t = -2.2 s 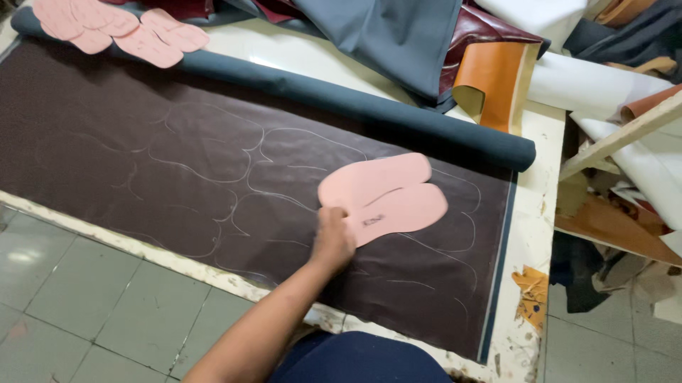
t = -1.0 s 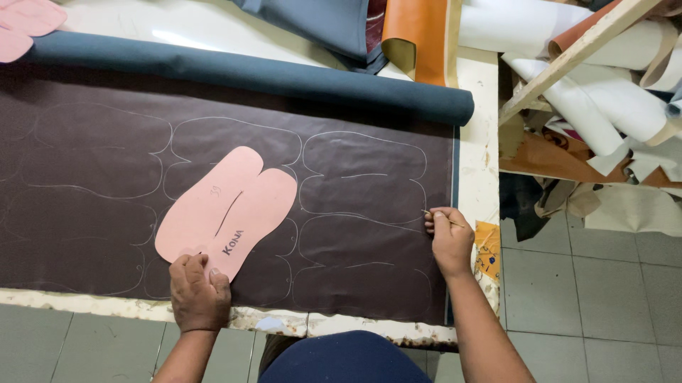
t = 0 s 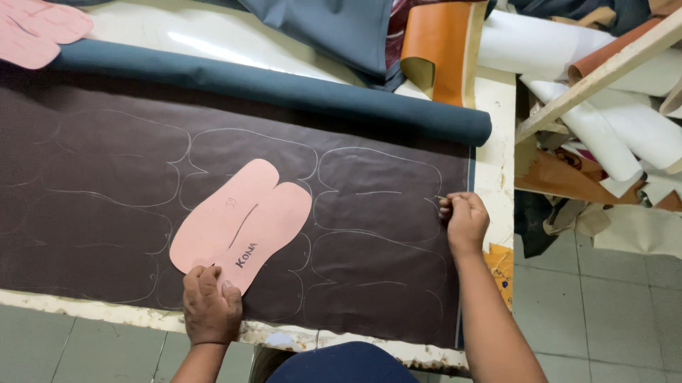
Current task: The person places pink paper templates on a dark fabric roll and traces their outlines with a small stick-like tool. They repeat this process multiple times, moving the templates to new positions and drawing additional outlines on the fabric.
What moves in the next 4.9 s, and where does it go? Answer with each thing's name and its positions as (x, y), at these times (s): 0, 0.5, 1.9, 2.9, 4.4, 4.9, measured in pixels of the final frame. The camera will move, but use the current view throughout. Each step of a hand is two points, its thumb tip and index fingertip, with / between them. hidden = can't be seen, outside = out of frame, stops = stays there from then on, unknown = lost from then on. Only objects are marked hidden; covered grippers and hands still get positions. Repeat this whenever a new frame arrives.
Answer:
pink paper insole template with bold KONA lettering: (242, 228) (196, 244) (166, 246) (75, 336) outside outside
thin yellow marking stick: (445, 199) (335, 212) (304, 166) (146, 188) (128, 143) (102, 143)
left hand: (230, 285)/(216, 268) (178, 305)/(167, 288) (146, 305)/(140, 289) outside outside outside
right hand: (456, 195)/(448, 196) (325, 209)/(317, 205) (308, 163)/(302, 164) (132, 189)/(135, 186) (119, 136)/(125, 138) (96, 136)/(96, 135)

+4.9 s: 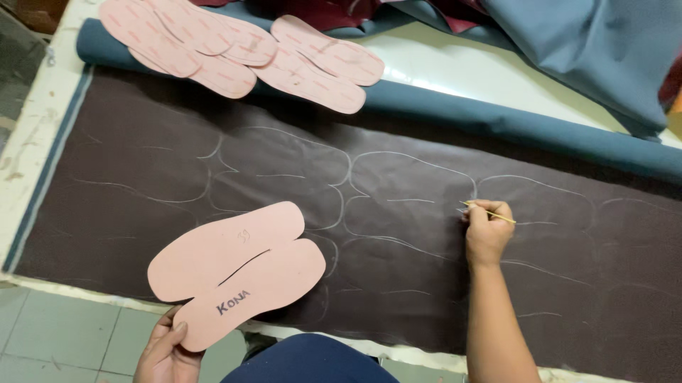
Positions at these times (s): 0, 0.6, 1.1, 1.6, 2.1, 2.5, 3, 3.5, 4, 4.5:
pink paper insole template with bold KONA lettering: (240, 271) (210, 262) (214, 262) (213, 263) (222, 262) (229, 260) (231, 260) (230, 259) (223, 245) (211, 177)
thin yellow marking stick: (490, 213) (351, 178) (352, 196) (343, 210) (255, 164) (210, 130) (208, 149) (194, 166) (280, 186) (406, 346)
left hand: (181, 325)/(185, 307) (123, 305)/(128, 294) (126, 301)/(130, 291) (125, 301)/(130, 292) (126, 296)/(133, 287) (125, 293)/(134, 285) (122, 292)/(134, 283) (120, 291)/(131, 282) (105, 277)/(120, 266) (56, 220)/(26, 195)
right hand: (473, 202)/(476, 202) (340, 172)/(342, 172) (338, 192)/(338, 194) (331, 207)/(333, 206) (242, 165)/(243, 163) (195, 132)/(199, 129) (197, 151)/(198, 152) (184, 169)/(186, 166) (281, 167)/(269, 175) (396, 332)/(412, 328)

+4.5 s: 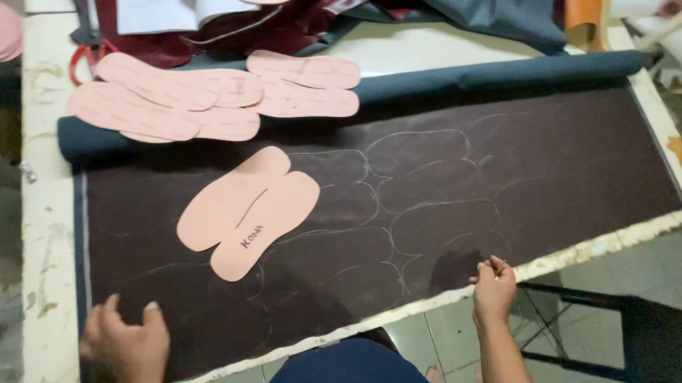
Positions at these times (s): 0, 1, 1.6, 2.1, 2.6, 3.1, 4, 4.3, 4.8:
pink paper insole template with bold KONA lettering: (249, 211) (249, 211) (249, 211) (249, 211) (249, 211) (265, 292) (250, 306) stops
thin yellow marking stick: (494, 268) (538, 283) (553, 298) (553, 327) (553, 332) (413, 244) (399, 206) (441, 205) (349, 236)
dark brown fabric roll with blue backing: (384, 197) (402, 204) (411, 230) (419, 256) (408, 239) stops
pink paper insole template with red print: (144, 98) (144, 98) (144, 98) (144, 98) (144, 98) (144, 98) (176, 160) (134, 149) (285, 220)
pink paper insole template with red print and dark crease: (304, 85) (304, 85) (304, 85) (304, 85) (304, 85) (304, 85) (346, 169) (396, 149) (286, 205)
left hand: (151, 310)/(110, 299) outside outside outside outside (221, 366)/(198, 360) (126, 177)/(77, 191) (104, 202)/(101, 196) (252, 266)/(260, 255)
right hand: (483, 262)/(490, 255) (544, 259)/(540, 264) (532, 284)/(536, 293) (533, 315)/(534, 322) (536, 325)/(534, 330) (410, 247)/(402, 246) (383, 206)/(385, 199) (421, 202)/(425, 198) (336, 243)/(339, 240)

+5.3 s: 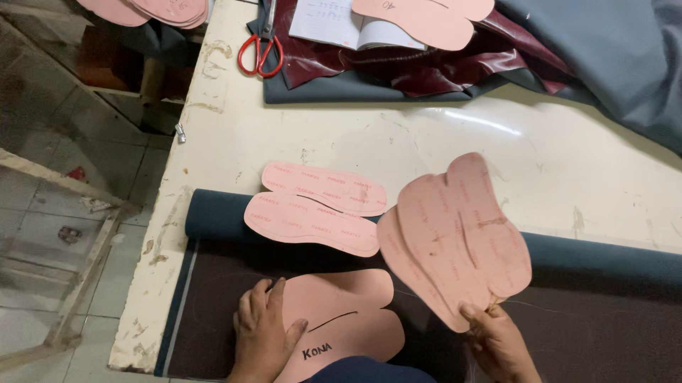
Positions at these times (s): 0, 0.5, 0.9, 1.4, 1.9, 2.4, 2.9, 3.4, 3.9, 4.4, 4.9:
pink paper insole template with bold KONA lettering: (332, 321) (331, 322) (331, 322) (321, 333) (378, 228) (410, 9) (399, 26) stops
dark brown fabric roll with blue backing: (474, 306) (474, 306) (474, 306) (474, 306) (474, 306) (474, 306) (474, 306) (448, 229) (407, 286) stops
pink paper insole template with red print: (448, 250) (358, 220) (407, 231) (367, 308) (408, 204) outside (421, 17) stops
pink paper insole template with red print and dark crease: (462, 234) (372, 210) (421, 218) (364, 302) (424, 192) outside (425, 9) stops
pink paper insole template with faint KONA 38 marking: (317, 207) (303, 198) (252, 195) (236, 252) (196, 249) (212, 286) (198, 286) (209, 273) (304, 256) (335, 219) (250, 229)
left hand: (305, 321)/(278, 277) (269, 226)/(253, 220) (218, 258)/(217, 248) (241, 312)/(236, 287) (200, 317)/(196, 295) (223, 321)/(220, 309) (218, 327)/(225, 314) (231, 333)/(227, 314) (266, 315)/(255, 301) (246, 282)/(230, 267) (190, 279)/(242, 270)
right hand: (465, 302)/(471, 306) (390, 255)/(387, 252) (432, 286)/(433, 288) (418, 329)/(415, 322) (481, 244)/(480, 227) (511, 6)/(510, 3) (385, 270)/(383, 269) (422, 150)/(431, 112) (361, 268)/(362, 268) (382, 251)/(384, 242) (306, 315)/(310, 288)

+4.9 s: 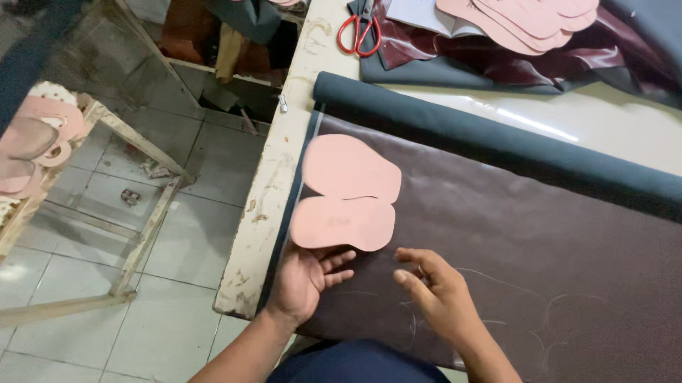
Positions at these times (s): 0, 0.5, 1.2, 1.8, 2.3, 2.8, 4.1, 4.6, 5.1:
thin yellow marking stick: (422, 273) (423, 258) (442, 243) (440, 245) (437, 247) (433, 239) (315, 217) (340, 191) (333, 152)
pink paper insole template with faint KONA 38 marking: (346, 195) (342, 205) (373, 205) (371, 205) (370, 207) (372, 205) stops
left hand: (297, 233)/(335, 232) (286, 215)/(295, 210) (308, 228)/(305, 210) (306, 230)/(304, 214) (305, 231)/(304, 214) (340, 240)/(340, 243) (394, 273)/(392, 263) (393, 269)/(387, 240) (392, 270)/(387, 236)
right hand: (404, 277)/(403, 255) (412, 258)/(405, 254) (418, 241)/(429, 233) (418, 242)/(425, 233) (416, 244)/(424, 241) (416, 244)/(434, 246) (312, 216)/(316, 216) (340, 190)/(343, 189) (330, 149)/(335, 146)

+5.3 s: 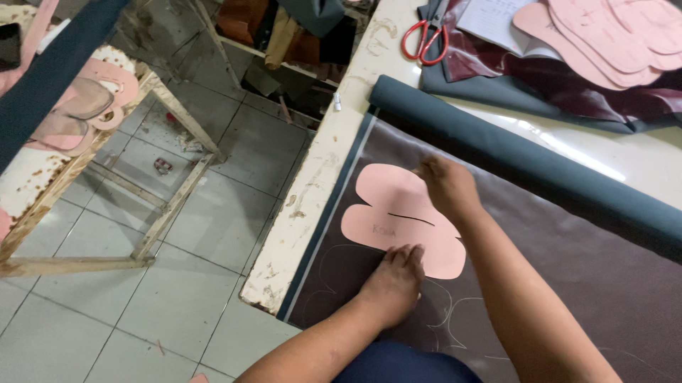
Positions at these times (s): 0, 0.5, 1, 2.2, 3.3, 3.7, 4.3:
thin yellow marking stick: (420, 169) (484, 236) (476, 274) (408, 222) (470, 270) (453, 272) (490, 302)
pink paper insole template with faint KONA 38 marking: (407, 219) (406, 222) (407, 223) (409, 225) (408, 225) (406, 225) (416, 231)
left hand: (416, 292)/(418, 258) (413, 296)/(419, 264) (419, 273)/(412, 266) (408, 265)/(416, 256) (411, 268)/(416, 259) (410, 270)/(416, 256) (433, 299)/(432, 273)
right hand: (418, 169)/(424, 167) (482, 235)/(486, 231) (471, 276)/(474, 271) (411, 223)/(407, 220) (472, 270)/(467, 263) (435, 273)/(458, 261) (491, 298)/(486, 296)

